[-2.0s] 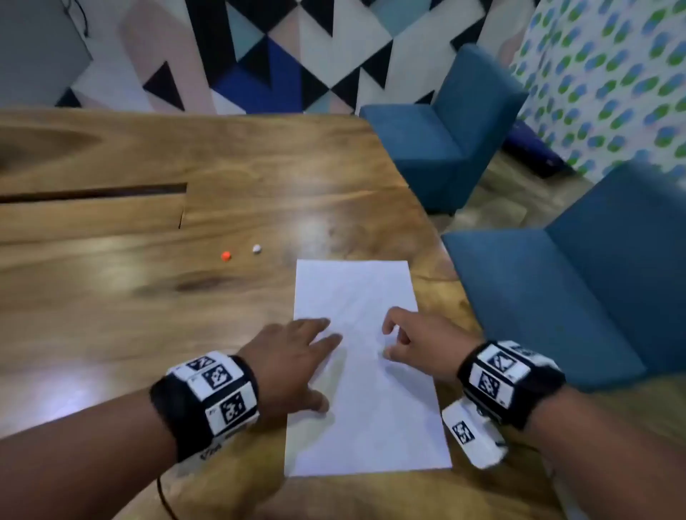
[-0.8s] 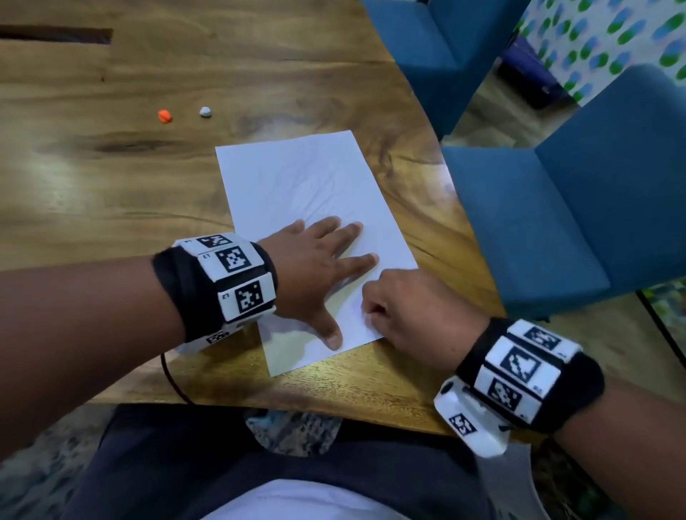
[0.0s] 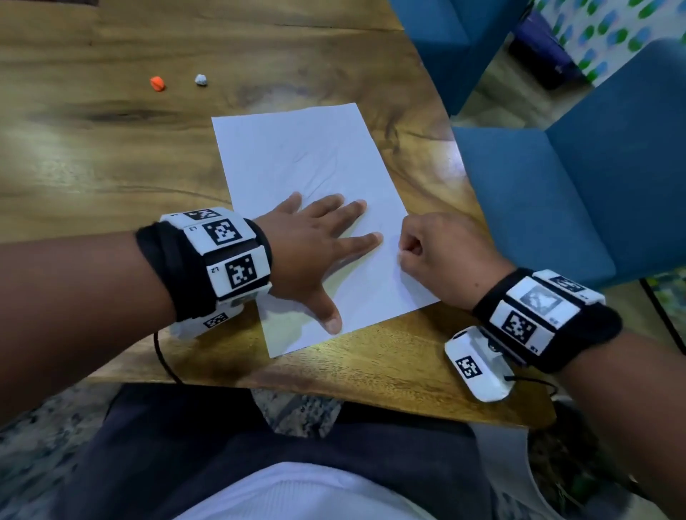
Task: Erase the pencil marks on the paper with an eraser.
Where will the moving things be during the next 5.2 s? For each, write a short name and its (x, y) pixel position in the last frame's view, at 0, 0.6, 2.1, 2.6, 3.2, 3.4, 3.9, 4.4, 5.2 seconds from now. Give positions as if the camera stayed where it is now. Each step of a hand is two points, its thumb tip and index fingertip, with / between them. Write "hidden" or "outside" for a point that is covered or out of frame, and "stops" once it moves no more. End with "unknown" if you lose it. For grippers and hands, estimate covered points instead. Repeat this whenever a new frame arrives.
white sheet of paper: (317, 222) (316, 225) (294, 243) stops
left hand: (339, 327)/(375, 228) (347, 309)/(368, 221) (337, 303)/(362, 209) (335, 308)/(358, 223) (305, 340)/(343, 230) (301, 344)/(341, 230) (301, 343)/(341, 231) (301, 344)/(340, 230) (301, 305)/(334, 203)
right hand: (406, 248)/(409, 255) (393, 239)/(396, 245) (372, 218)/(376, 223) (389, 235)/(392, 239) (342, 273)/(344, 276) (352, 254)/(355, 262) (349, 256)/(351, 262) (355, 272)/(358, 277) (379, 219)/(383, 224)

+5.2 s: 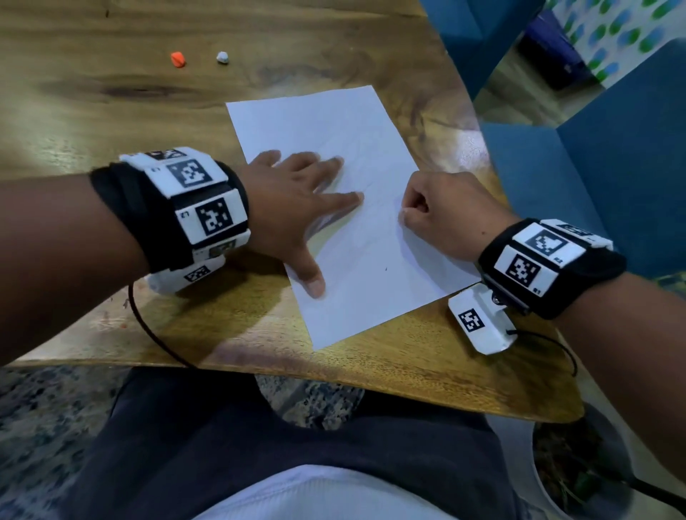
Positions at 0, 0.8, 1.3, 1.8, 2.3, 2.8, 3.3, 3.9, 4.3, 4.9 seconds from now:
white sheet of paper: (345, 206) (345, 206) (345, 206) (345, 206) (345, 206) (345, 206) (345, 206) (345, 206) (356, 227) (355, 224)
left hand: (328, 292)/(361, 189) (347, 322)/(369, 205) (347, 322)/(368, 206) (348, 324)/(367, 214) (344, 345)/(362, 224) (343, 347)/(361, 225) (342, 346)/(350, 215) (343, 349)/(350, 217) (342, 314)/(337, 202) (333, 320)/(330, 198)
right hand: (408, 206)/(411, 212) (394, 242)/(401, 247) (411, 230)/(416, 236) (410, 222)/(413, 230) (351, 352)/(354, 354) (347, 345)/(358, 347) (338, 302)/(336, 302) (340, 312)/(346, 311) (375, 243)/(383, 246) (356, 219)/(365, 220)

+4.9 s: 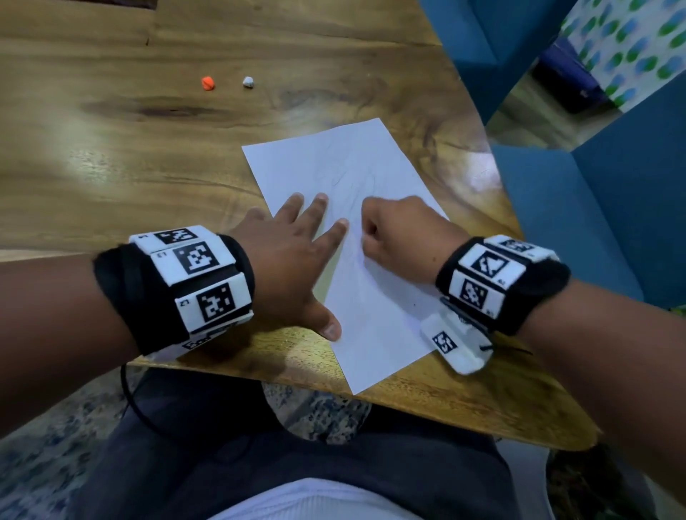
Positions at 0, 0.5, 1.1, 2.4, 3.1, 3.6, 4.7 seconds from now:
white sheet of paper: (367, 240) (367, 240) (367, 240) (367, 240) (367, 240) (367, 240) (370, 272)
left hand: (342, 332)/(343, 214) (343, 331)/(343, 214) (344, 332)/(358, 217) (345, 332)/(360, 217) (344, 335)/(365, 219) (344, 334)/(366, 221) (368, 309)/(379, 212)
right hand: (367, 235)/(376, 235) (361, 242)/(362, 247) (390, 222)/(394, 225) (424, 205)/(426, 211) (407, 232)/(411, 234) (428, 211)/(432, 218) (410, 214)/(414, 213)

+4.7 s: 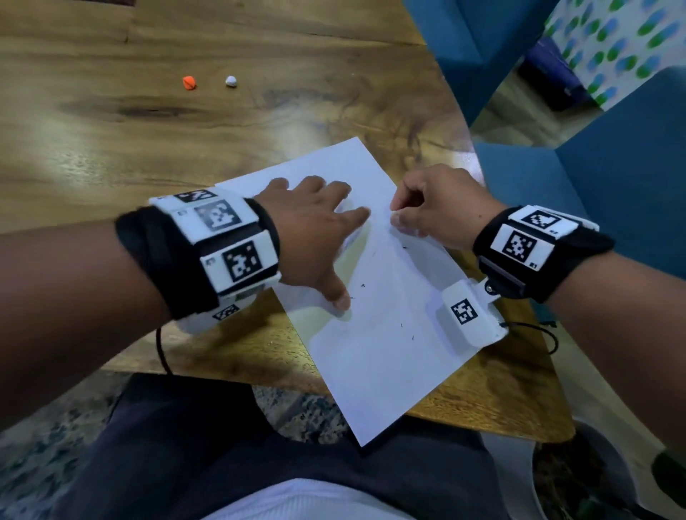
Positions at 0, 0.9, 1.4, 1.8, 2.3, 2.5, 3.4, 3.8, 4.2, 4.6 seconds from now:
left hand: (353, 309)/(364, 212) (336, 321)/(362, 211) (335, 320)/(361, 212) (340, 319)/(349, 203) (338, 319)/(348, 205) (338, 319)/(349, 205) (339, 319)/(350, 205) (339, 319)/(352, 208) (333, 323)/(345, 223) (327, 334)/(341, 224)
right hand: (393, 214)/(397, 213) (367, 269)/(372, 273) (370, 263)/(375, 266) (377, 209)/(380, 211) (371, 219)/(373, 221) (373, 214)/(375, 216) (368, 238)/(371, 240) (368, 270)/(377, 273) (393, 232)/(394, 236) (342, 291)/(345, 293)

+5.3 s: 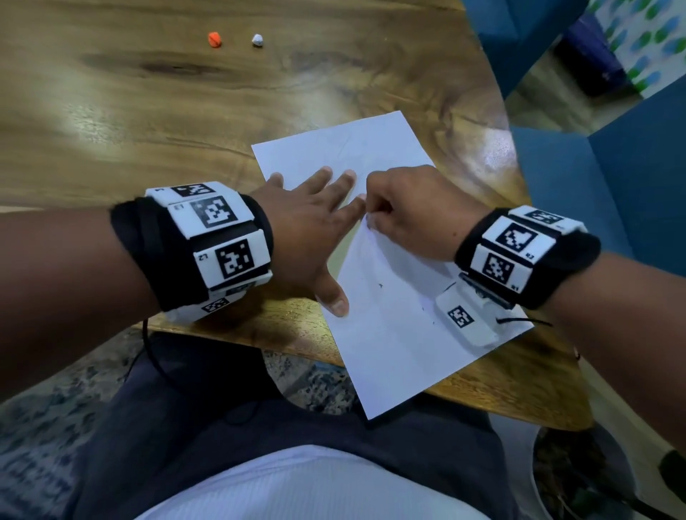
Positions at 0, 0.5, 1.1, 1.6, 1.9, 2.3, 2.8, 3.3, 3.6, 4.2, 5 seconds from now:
white sheet of paper: (386, 248) (386, 248) (386, 248) (386, 253) (397, 261) (396, 261) (396, 261) (396, 261) (396, 261) (397, 280) (403, 277)
small pinkish eraser: (368, 222) hidden hidden hidden hidden hidden (327, 287) (348, 248) (360, 227) hidden hidden
left hand: (348, 308)/(363, 192) (347, 308)/(363, 192) (346, 309)/(364, 198) (348, 311)/(333, 193) (347, 317)/(345, 195) (342, 319)/(344, 197) (344, 318)/(344, 196) (345, 319)/(344, 197) (344, 306)/(347, 199) (339, 306)/(336, 184) (347, 302)/(331, 180)
right hand: (373, 216)/(377, 216) (372, 218)/(377, 218) (385, 202)/(390, 205) (352, 263)/(357, 259) (397, 212)/(400, 215) (338, 294)/(343, 288) (335, 282)/(334, 277) (334, 261)/(340, 260) (362, 210)/(367, 210) (339, 268)/(342, 265) (371, 176)/(375, 180)

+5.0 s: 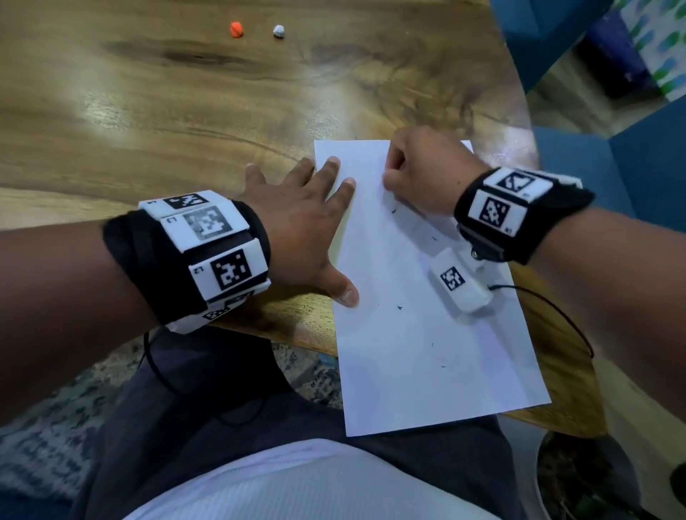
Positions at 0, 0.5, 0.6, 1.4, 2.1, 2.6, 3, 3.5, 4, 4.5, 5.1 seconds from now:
left hand: (362, 298)/(349, 174) (362, 298)/(352, 175) (363, 299)/(357, 176) (364, 300)/(372, 184) (360, 300)/(371, 184) (387, 291)/(363, 221) (377, 295)/(393, 186) (377, 293)/(393, 182) (378, 293)/(402, 190) (378, 294)/(404, 190) (378, 294)/(410, 192)
right hand: (390, 172)/(393, 176) (390, 175)/(390, 179) (395, 169)/(395, 172) (370, 244)/(371, 243) (396, 216)/(399, 218) (432, 180)/(423, 181) (399, 227)/(400, 226) (417, 200)/(419, 203) (426, 195)/(430, 197) (432, 204)/(436, 207) (450, 194)/(453, 195)

